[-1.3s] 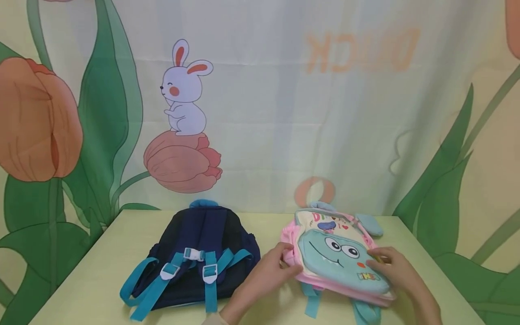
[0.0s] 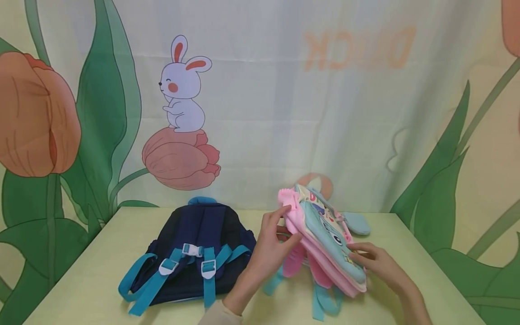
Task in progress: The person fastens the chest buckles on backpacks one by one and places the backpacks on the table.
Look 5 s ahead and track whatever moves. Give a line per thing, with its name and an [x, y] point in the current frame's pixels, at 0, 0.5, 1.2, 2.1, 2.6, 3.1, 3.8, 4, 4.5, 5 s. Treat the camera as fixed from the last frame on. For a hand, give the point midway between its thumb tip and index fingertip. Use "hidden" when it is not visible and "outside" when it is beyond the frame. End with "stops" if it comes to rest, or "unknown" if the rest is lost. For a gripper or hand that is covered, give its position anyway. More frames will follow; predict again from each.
pink and teal backpack: [323, 241] [319, 238] [312, 233] [306, 229] [309, 227] [316, 225] [325, 226] [328, 225] [337, 226] [345, 225]
left hand: [294, 215] [299, 211] [307, 210] [309, 221] [309, 220] [316, 223] [323, 230] [328, 232] [330, 242] [334, 249]
right hand: [342, 243] [335, 241] [325, 241] [316, 241] [330, 232] [337, 213] [328, 214] [333, 213] [347, 207] [357, 206]

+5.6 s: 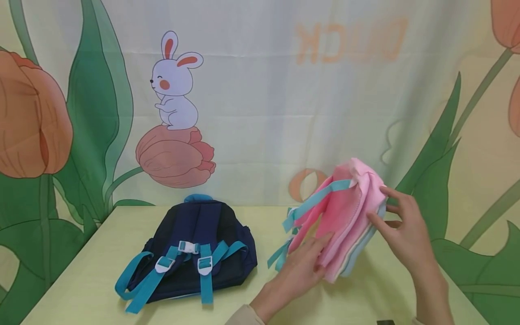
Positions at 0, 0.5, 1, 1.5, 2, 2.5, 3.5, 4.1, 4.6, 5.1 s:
pink and teal backpack: [345, 219] [347, 218] [349, 219] [348, 222] [343, 230] [331, 241] [328, 242] stops
left hand: [323, 242] [320, 240] [317, 238] [316, 240] [313, 246] [307, 261] [317, 264] [316, 231] [300, 218] [307, 232]
right hand: [365, 198] [371, 200] [373, 201] [374, 204] [378, 215] [368, 248] [369, 238] [351, 226] [336, 225] [321, 229]

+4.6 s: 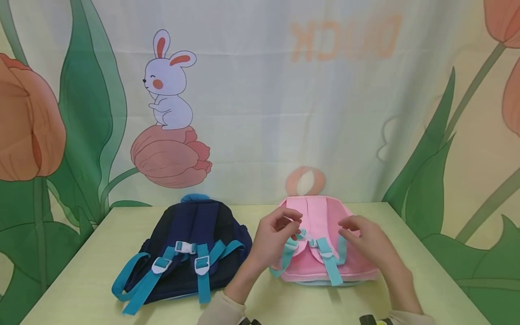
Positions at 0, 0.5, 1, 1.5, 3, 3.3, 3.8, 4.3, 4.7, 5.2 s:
left hand: [297, 216] [303, 230] [301, 238] stops
right hand: [333, 222] [318, 226] [311, 232] [315, 239] [309, 233] [307, 230] [306, 235] [305, 235] [304, 234] [302, 231]

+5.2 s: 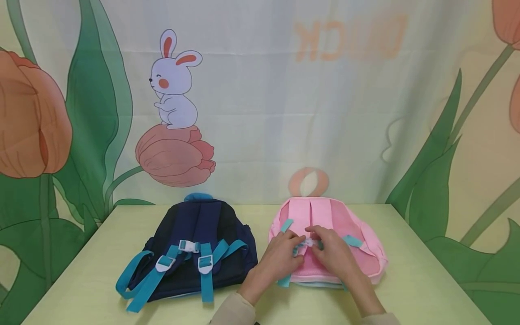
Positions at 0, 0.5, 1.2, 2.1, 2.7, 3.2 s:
left hand: [300, 240] [299, 238] [299, 238] [300, 239] [296, 235] [276, 227]

